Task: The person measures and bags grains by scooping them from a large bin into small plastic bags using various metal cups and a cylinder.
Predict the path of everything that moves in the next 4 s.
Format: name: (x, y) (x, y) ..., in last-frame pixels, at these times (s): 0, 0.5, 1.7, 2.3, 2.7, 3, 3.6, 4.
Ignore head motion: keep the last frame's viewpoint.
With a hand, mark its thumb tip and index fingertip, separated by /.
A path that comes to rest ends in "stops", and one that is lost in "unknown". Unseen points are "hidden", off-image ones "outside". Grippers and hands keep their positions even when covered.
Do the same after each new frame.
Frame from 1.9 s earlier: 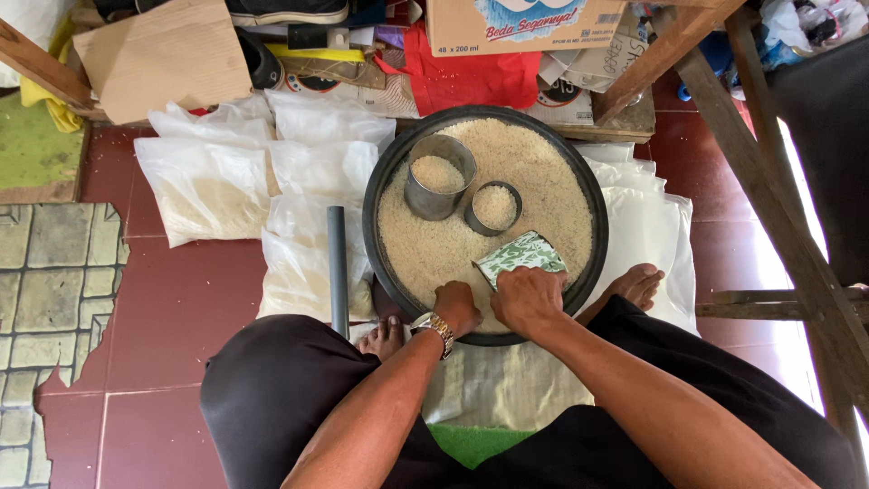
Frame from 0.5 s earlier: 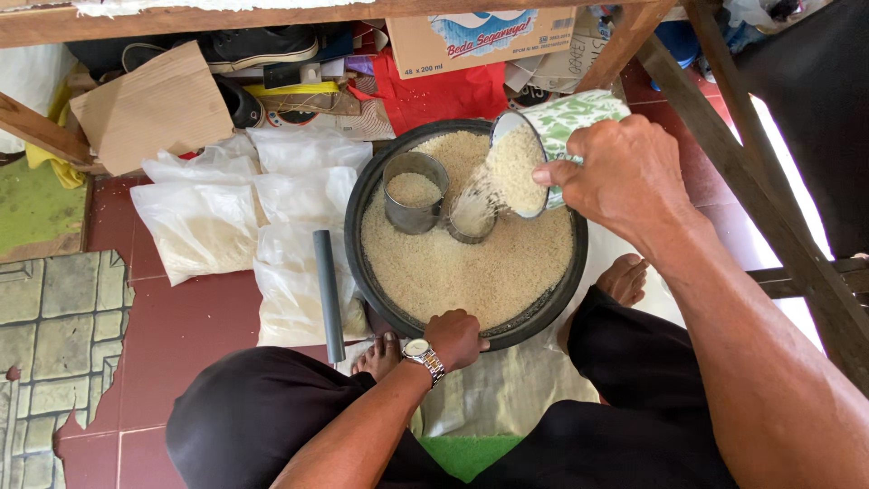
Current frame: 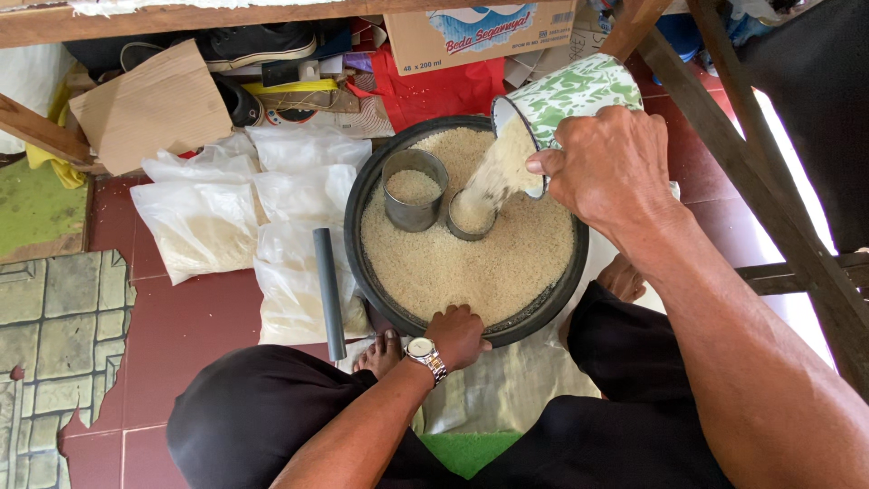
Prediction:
green and white enamel mug: (563, 120) (554, 117) (523, 254) (516, 258) (535, 261) (510, 279) stops
gray plastic pipe: (329, 293) (329, 293) (329, 293) (329, 293) (328, 282) (326, 280) (406, 191) (458, 201)
left hand: (492, 347)/(470, 334) (487, 353)/(471, 350) (442, 296)/(439, 301) (374, 260)/(368, 259) (329, 289)/(319, 293) (334, 299)/(323, 302) (415, 221)/(392, 207) (450, 230)/(436, 222)
right hand: (549, 156)/(570, 154) (535, 162)/(560, 165) (547, 248)/(570, 253) (547, 256)/(565, 267) (569, 246)/(584, 258) (540, 274)/(553, 284) (546, 240)/(544, 243) (601, 213)/(582, 211)

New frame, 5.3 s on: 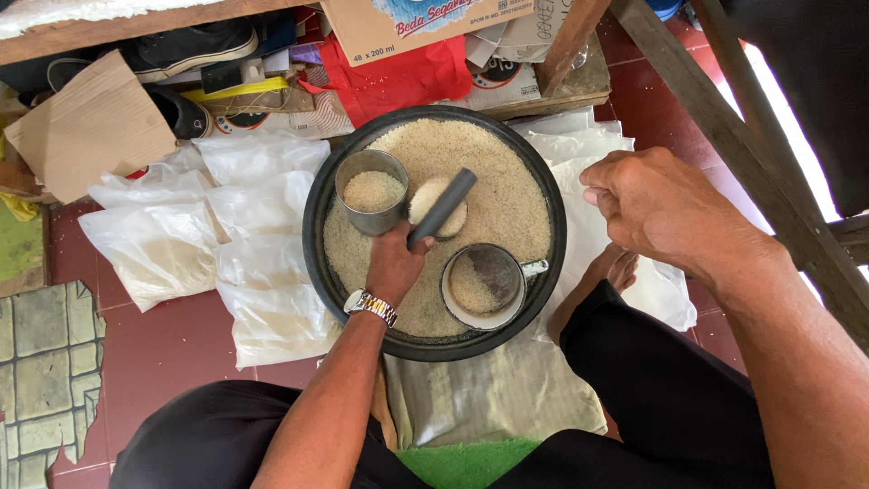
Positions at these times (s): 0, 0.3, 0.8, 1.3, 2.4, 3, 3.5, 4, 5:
narrow dark measuring cup: (439, 209) (439, 209) (439, 209) (439, 209) (445, 199) (464, 174) (422, 190) (451, 175) (480, 148)
wide metal measuring cup: (372, 192) (372, 192) (372, 192) (372, 192) (380, 196) (412, 211) (415, 239) stops
gray plastic pipe: (437, 212) (412, 201) (305, 175) (305, 270) (310, 275) stops
left hand: (429, 241)/(416, 240) (413, 230)/(398, 231) (324, 209)/(312, 198) (304, 285)/(288, 272) (353, 203)/(348, 187) (388, 224)/(379, 213) (388, 152)/(416, 171) (416, 129)/(436, 147) (394, 248)/(382, 233)
right hand: (600, 198)/(617, 215) (600, 195)/(620, 214) (567, 186)/(563, 194) (536, 210)/(537, 217) (436, 220)/(448, 175) (470, 199)/(468, 140) (418, 227)/(413, 138) (471, 176)/(459, 159) (486, 144)/(490, 114)

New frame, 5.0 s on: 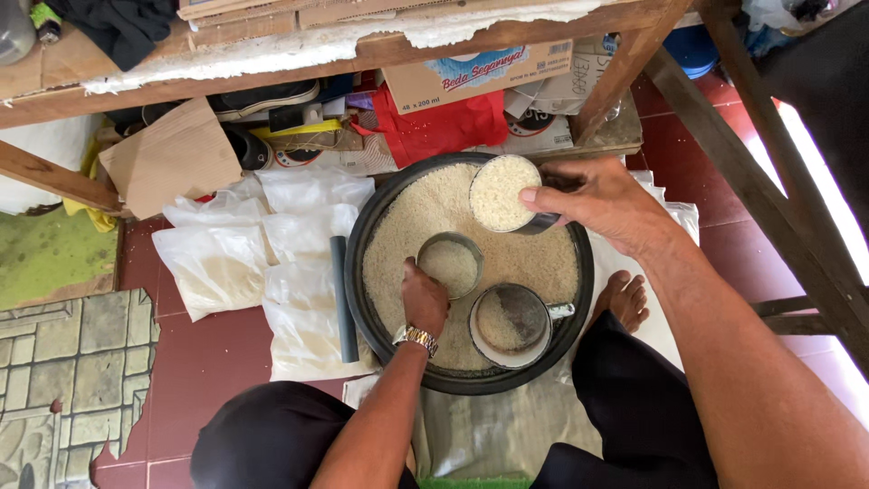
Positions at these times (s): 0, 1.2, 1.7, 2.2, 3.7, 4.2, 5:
narrow dark measuring cup: (513, 197) (511, 195) (496, 196) (519, 184) (502, 191) (498, 183) (501, 171)
left hand: (425, 277)/(415, 262) (392, 224)/(394, 220) (346, 220)/(354, 219) (327, 208)/(338, 207) (317, 232)/(324, 236) (318, 231)/(324, 235) (314, 230)/(321, 245)
right hand: (519, 196)/(524, 168) (512, 195)/(532, 160) (499, 201)/(524, 160) (525, 188)/(548, 148) (512, 193)/(526, 145) (505, 193)/(517, 145) (503, 192)/(529, 166)

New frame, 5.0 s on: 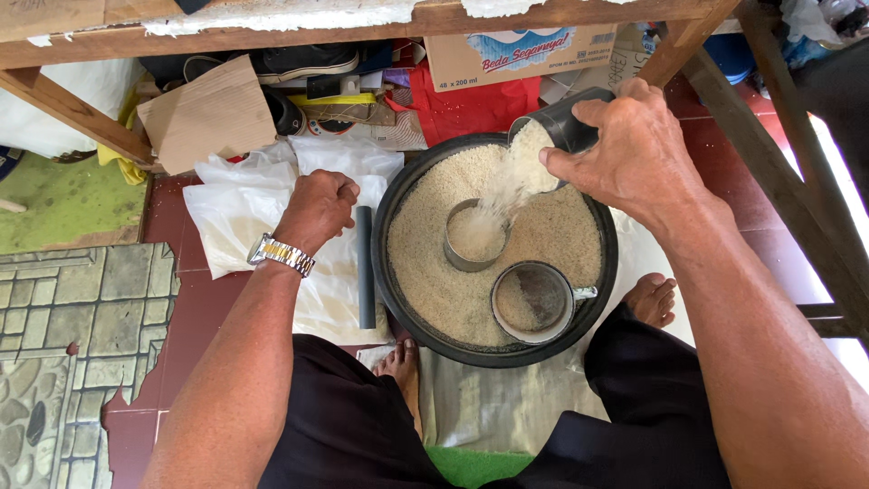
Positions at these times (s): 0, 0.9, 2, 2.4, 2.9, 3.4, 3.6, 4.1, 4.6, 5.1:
narrow dark measuring cup: (557, 133) (554, 123) (557, 124) (552, 132) (557, 127) (537, 127) (542, 132) (534, 129) (528, 136) (540, 137)
right hand: (549, 161)/(576, 139) (543, 157)/(569, 127) (547, 161)/(573, 125) (542, 171)/(567, 136) (545, 171)/(574, 133) (530, 171)/(554, 131) (531, 175)/(557, 137) (519, 170)/(553, 136) (514, 184)/(545, 142) (526, 184)/(558, 143)

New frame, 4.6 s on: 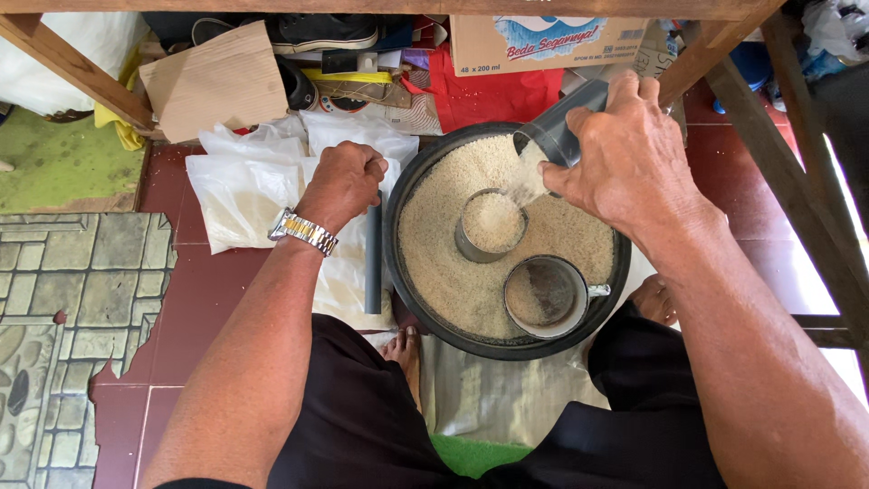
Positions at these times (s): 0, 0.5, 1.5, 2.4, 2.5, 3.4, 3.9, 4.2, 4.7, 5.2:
narrow dark measuring cup: (563, 126) (575, 128) (563, 133) (571, 126) (573, 124) (554, 141) (545, 173) (509, 172) (428, 220) (458, 296)
left hand: (377, 165)/(378, 187) (381, 164)/(378, 187) (384, 164)/(382, 186) (385, 163)/(385, 184) (386, 164)/(387, 184) (406, 169)/(406, 189) (498, 175)/(480, 158) (483, 159)/(495, 168) (391, 216)/(402, 220) (448, 295)/(440, 291)
right hand: (545, 175)/(579, 134) (556, 175)/(593, 135) (540, 184)/(584, 143) (548, 185)/(597, 134) (549, 184)/(597, 132) (539, 201)/(577, 146) (546, 181)/(563, 157) (520, 175)/(531, 150) (607, 136)/(597, 131) (659, 136)/(630, 147)

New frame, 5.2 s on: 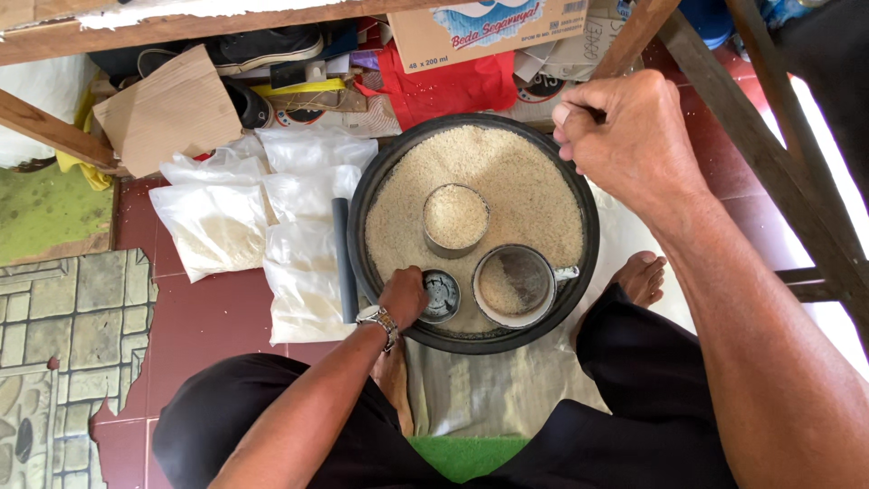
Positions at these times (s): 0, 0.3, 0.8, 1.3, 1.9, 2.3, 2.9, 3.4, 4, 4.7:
gray plastic pipe: (345, 259) (345, 259) (344, 262) (312, 214) (443, 189) (452, 215) (428, 210) (326, 262) (343, 230) (343, 230)
left hand: (425, 295)/(418, 292) (419, 232)/(398, 271) (341, 266)/(336, 266) (327, 245)/(310, 236) (408, 228)/(412, 198) (415, 249)/(422, 221) (400, 246)/(405, 212) (324, 291)/(314, 269) (378, 229)/(382, 222) (358, 254)/(366, 240)
right hand: (577, 116)/(550, 131) (595, 111)/(571, 128) (610, 136)/(598, 130) (605, 134)/(597, 152) (614, 142)/(622, 147) (625, 144)/(638, 160) (619, 139)/(648, 157) (616, 142)/(615, 153) (598, 182)/(622, 202) (675, 173)/(657, 159)

